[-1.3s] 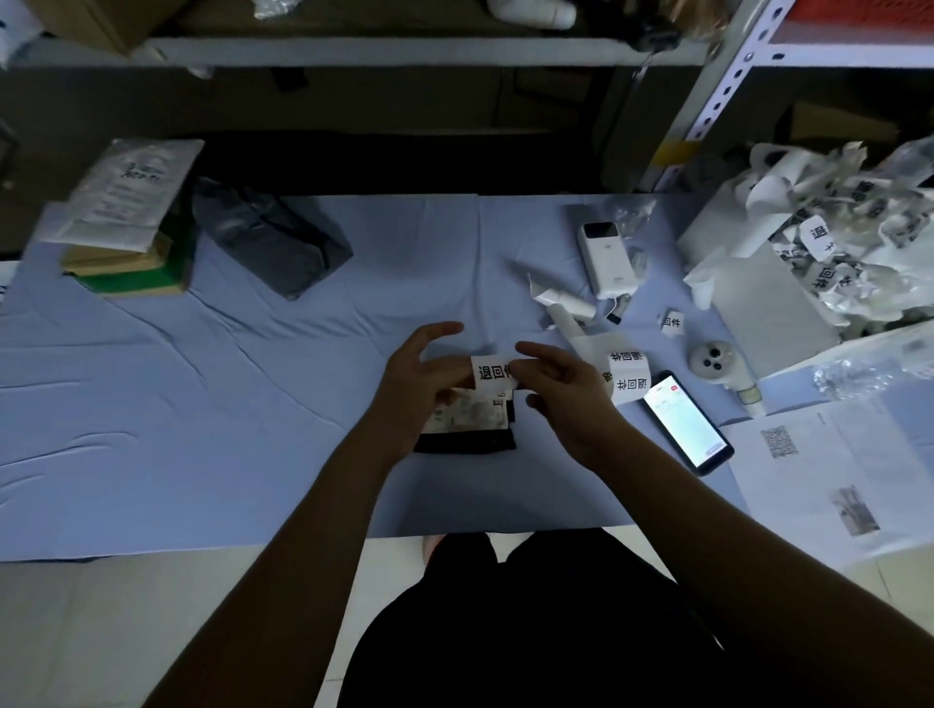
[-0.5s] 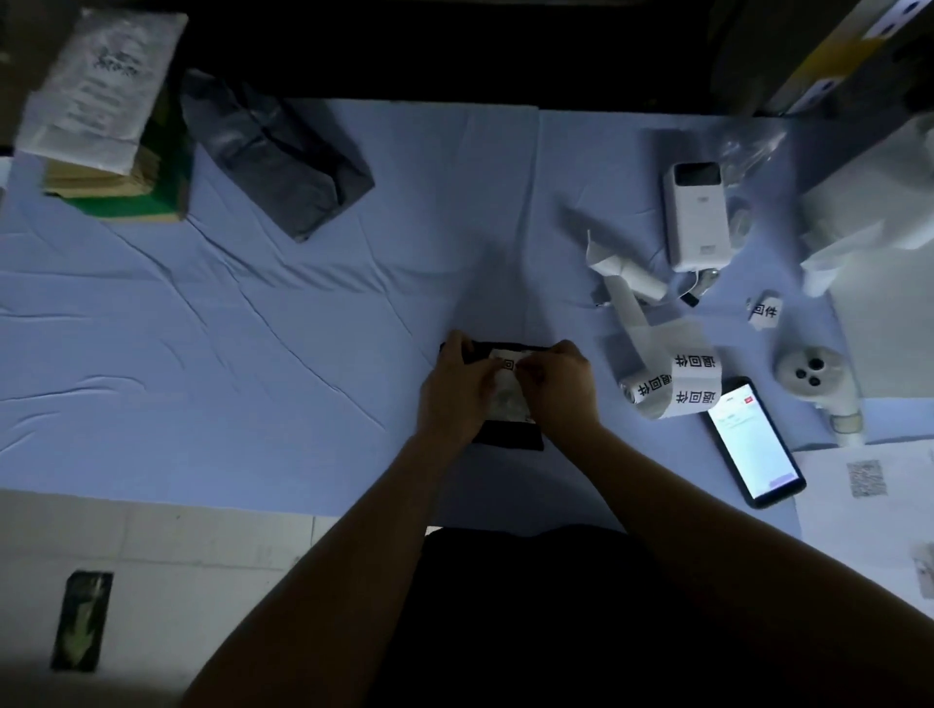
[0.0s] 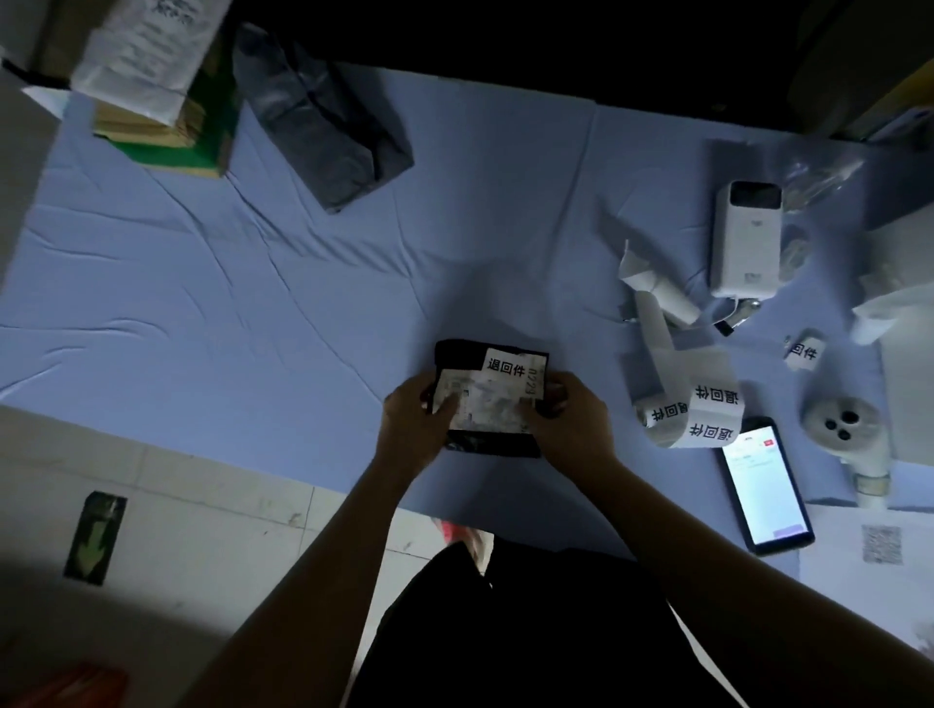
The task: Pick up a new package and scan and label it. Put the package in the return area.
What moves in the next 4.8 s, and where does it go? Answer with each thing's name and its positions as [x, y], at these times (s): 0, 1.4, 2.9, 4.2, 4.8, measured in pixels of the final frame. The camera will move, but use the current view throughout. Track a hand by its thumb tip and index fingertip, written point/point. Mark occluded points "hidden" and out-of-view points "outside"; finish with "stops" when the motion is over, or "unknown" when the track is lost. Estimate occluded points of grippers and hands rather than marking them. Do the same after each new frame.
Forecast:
small black package: [489, 399] outside hidden [40, 271] [40, 271]
white padded mailer: [150, 51] [150, 51] [150, 51] [130, 96] [323, 361]
white return sticker: [505, 366] outside hidden hidden hidden
left hand: [452, 394]/[448, 386] outside outside [74, 139]/[62, 129] [263, 412]/[268, 375]
right hand: [523, 406]/[539, 382] outside outside [150, 176]/[170, 154] [349, 453]/[371, 432]

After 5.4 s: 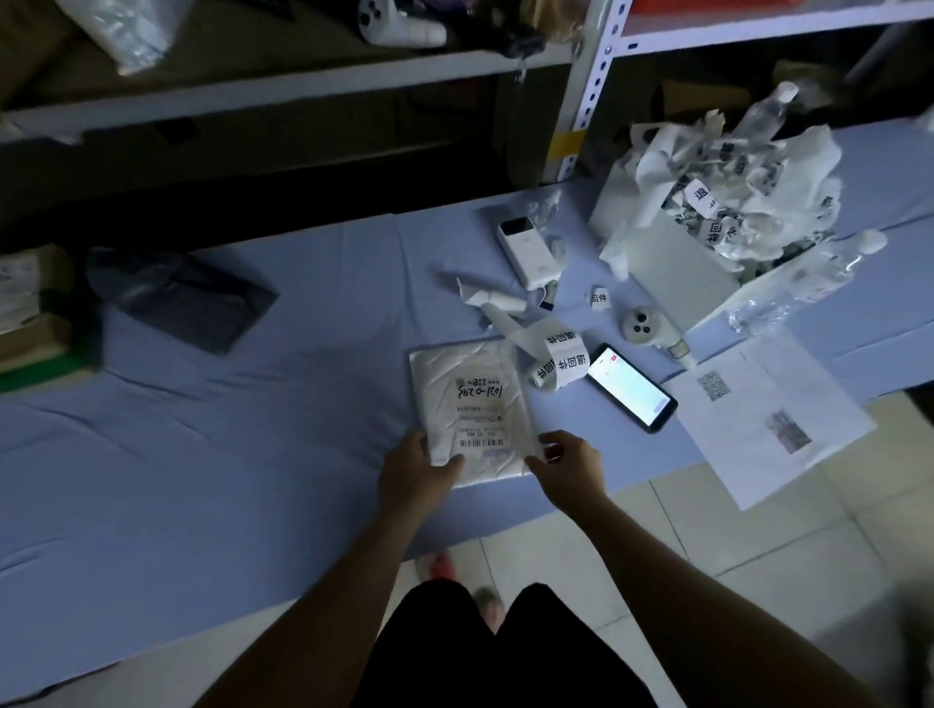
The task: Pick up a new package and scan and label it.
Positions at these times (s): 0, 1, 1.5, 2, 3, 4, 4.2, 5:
white padded mailer: [473, 412] [486, 408] [445, 406] [436, 409] [451, 406] stops
black smartphone: [630, 387] [625, 377] [601, 414] [605, 420] [640, 379] stops
roll of return labels: [555, 355] [555, 355] [555, 355] [555, 355] [548, 357] [542, 365] [537, 361] [551, 341]
left hand: [459, 456]/[435, 447] [457, 434]/[439, 417] [414, 434]/[409, 417] [402, 434]/[392, 418] [567, 342]/[557, 326] [546, 347]/[550, 346] [540, 332]/[544, 343] [473, 288]/[474, 255]
right hand: [526, 460]/[537, 444] [599, 391]/[624, 361] [595, 448]/[558, 378] [592, 454]/[573, 380] [586, 342]/[584, 317] [575, 350]/[563, 305] [572, 345]/[555, 304] [516, 293]/[513, 259]

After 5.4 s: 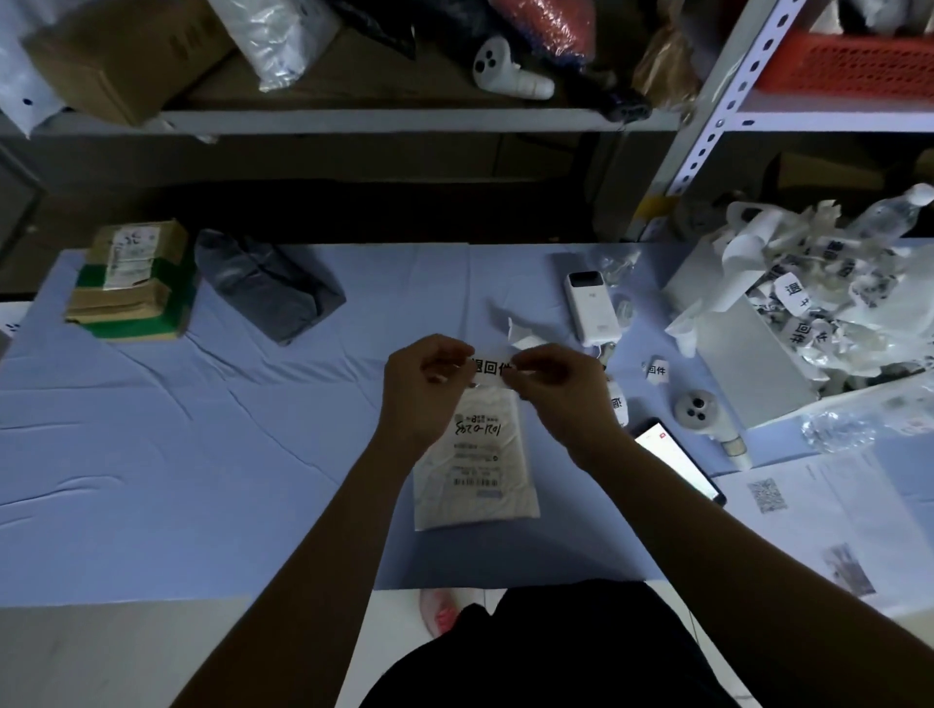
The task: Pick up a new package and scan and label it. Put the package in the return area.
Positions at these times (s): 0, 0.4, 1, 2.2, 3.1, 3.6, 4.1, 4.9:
white padded mailer: [474, 461] [474, 461] [467, 451] outside outside outside outside outside
white return sticker: [490, 368] [465, 416] [462, 417] outside outside outside [27, 423] [25, 425]
left hand: [471, 367]/[471, 356] [447, 409]/[459, 404] [444, 466]/[425, 451] outside outside outside outside outside
right hand: [506, 377]/[514, 365] [484, 400]/[476, 412] [494, 469]/[509, 443] outside outside outside outside/[26, 443] [14, 374]/[51, 335]

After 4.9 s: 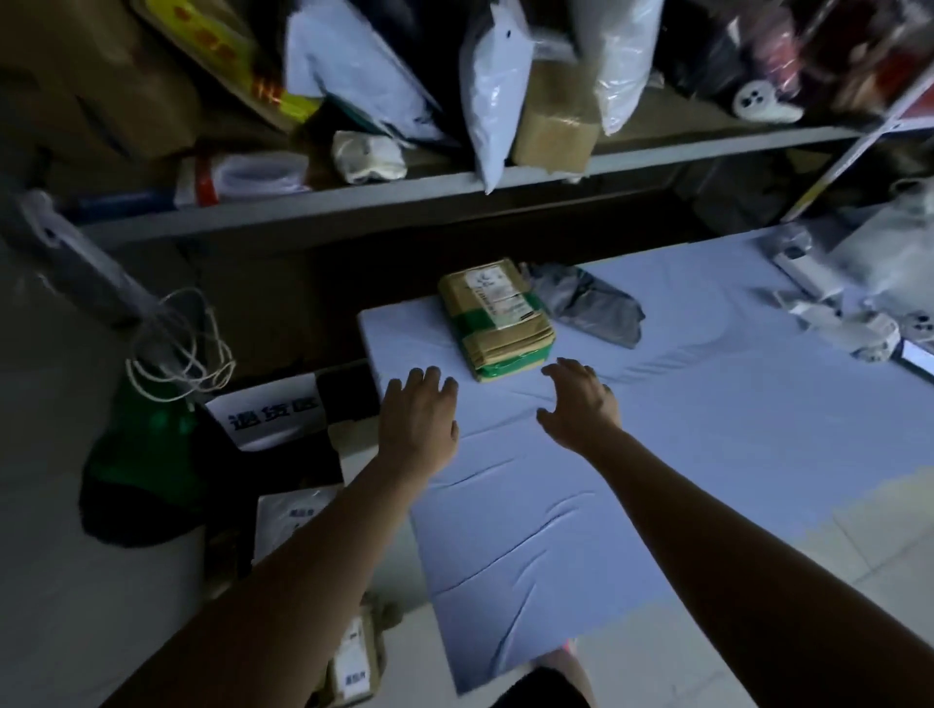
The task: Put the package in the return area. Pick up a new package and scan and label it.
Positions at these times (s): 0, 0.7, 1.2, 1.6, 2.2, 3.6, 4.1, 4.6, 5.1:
long dark gray package: [587, 302] [579, 298] [700, 307] [809, 344] [862, 371] [854, 364] [848, 369] [832, 353] [823, 353]
black smartphone: [918, 358] [918, 358] [918, 358] [918, 358] [918, 358] outside outside outside [931, 352]
left hand: [454, 416]/[446, 387] [609, 331]/[589, 323] [716, 337]/[660, 324] [832, 365]/[804, 342] [878, 391]/[846, 364] [869, 378]/[866, 357] [859, 377]/[854, 359] [850, 357]/[837, 349] [841, 363]/[830, 354]
right hand: [539, 408]/[545, 367] [622, 331]/[613, 305] [759, 337]/[746, 340] [850, 375]/[837, 358] [927, 378]/[915, 369] outside/[924, 334] outside/[932, 339] outside/[930, 336] outside/[927, 324]

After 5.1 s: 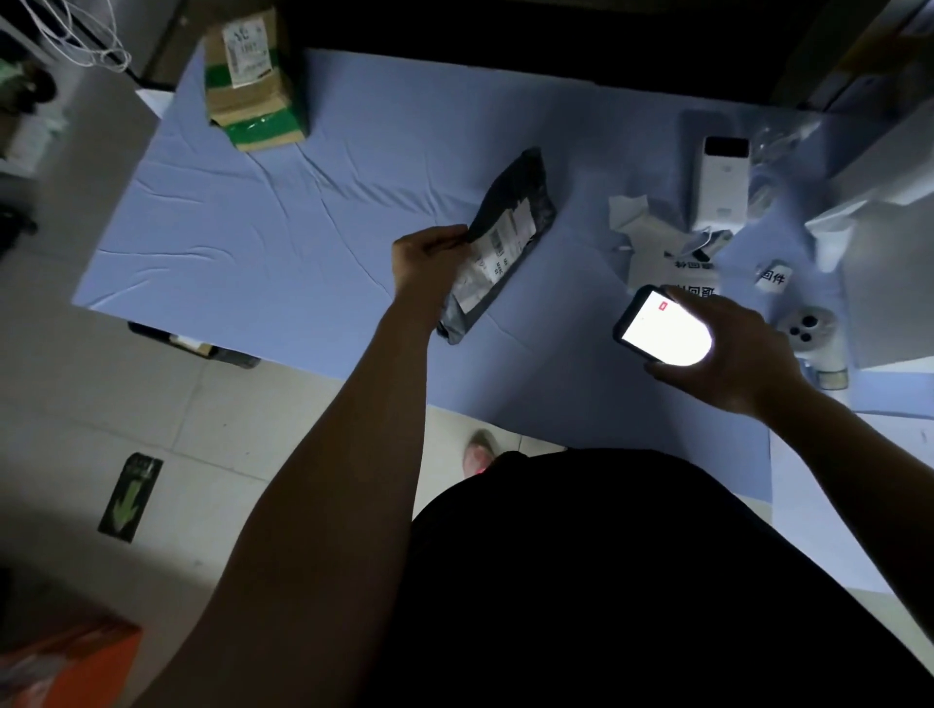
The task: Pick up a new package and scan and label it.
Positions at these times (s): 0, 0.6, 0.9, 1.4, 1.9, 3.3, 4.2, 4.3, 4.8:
long dark gray package: [495, 247] [508, 269] stops
black smartphone: [673, 333] [695, 368] [705, 371] [711, 384] stops
roll of return labels: [673, 272] [673, 272] [673, 272] [680, 273] [651, 258] [593, 286] [666, 290] [668, 243] [668, 243]
left hand: [472, 255]/[467, 238] [487, 289]/[453, 237] [622, 303]/[622, 297] [667, 261]/[663, 269] [648, 231]/[641, 204] [590, 257]/[590, 252] [564, 208]/[569, 198] [563, 210]/[561, 196] [529, 205]/[534, 165]
right hand: [645, 366]/[669, 282] [667, 394]/[697, 333] [678, 398]/[710, 340] [690, 279]/[689, 265] [670, 265]/[675, 248] [604, 262]/[598, 262] [701, 282]/[695, 286] [719, 281]/[728, 281] [591, 213]/[600, 192]

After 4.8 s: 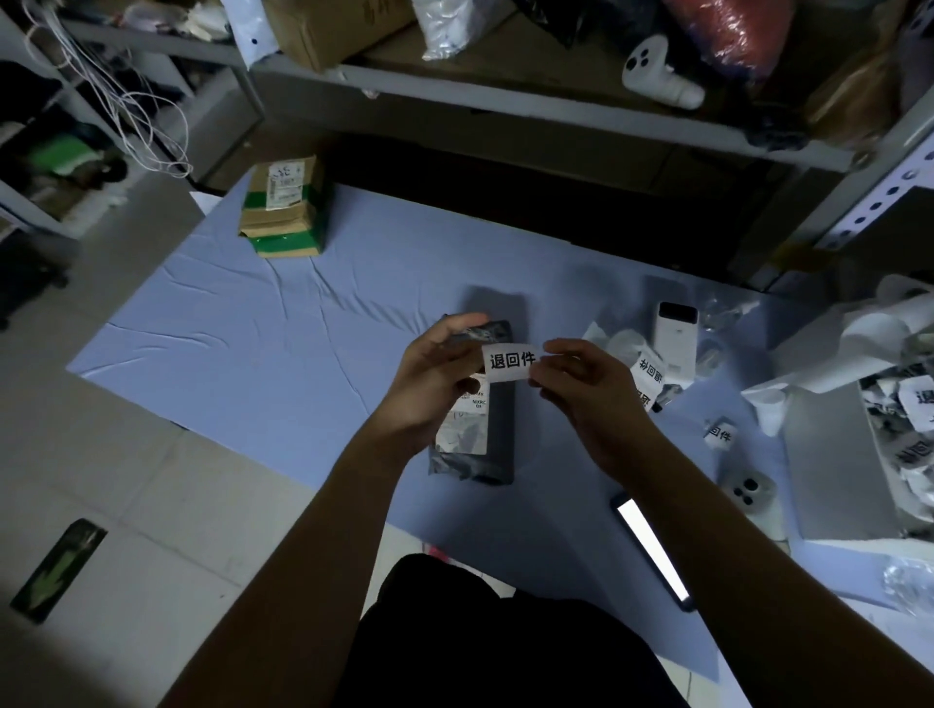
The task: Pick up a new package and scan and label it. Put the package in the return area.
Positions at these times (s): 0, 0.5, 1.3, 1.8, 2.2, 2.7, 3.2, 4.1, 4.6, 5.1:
long dark gray package: [474, 410] [474, 410] [459, 399] [274, 378] [55, 380] outside [134, 277] [196, 286] stops
white return sticker: [509, 361] [478, 354] [469, 364] [273, 329] [47, 333] outside [148, 259] hidden hidden hidden
left hand: [481, 356]/[487, 324] [458, 351]/[469, 349] [455, 423]/[447, 399] [270, 396]/[260, 370] [54, 398]/[46, 375] outside [116, 288]/[127, 272] [92, 254]/[114, 238] [113, 219]/[131, 197] [221, 236]/[229, 208]
right hand: [535, 369]/[544, 352] [493, 363]/[487, 361] [468, 425]/[495, 402] [283, 396]/[295, 365] [58, 395]/[76, 371] outside/[2, 315] [127, 286]/[142, 281] [94, 259]/[117, 250] [154, 244]/[179, 219] [257, 233]/[275, 197]

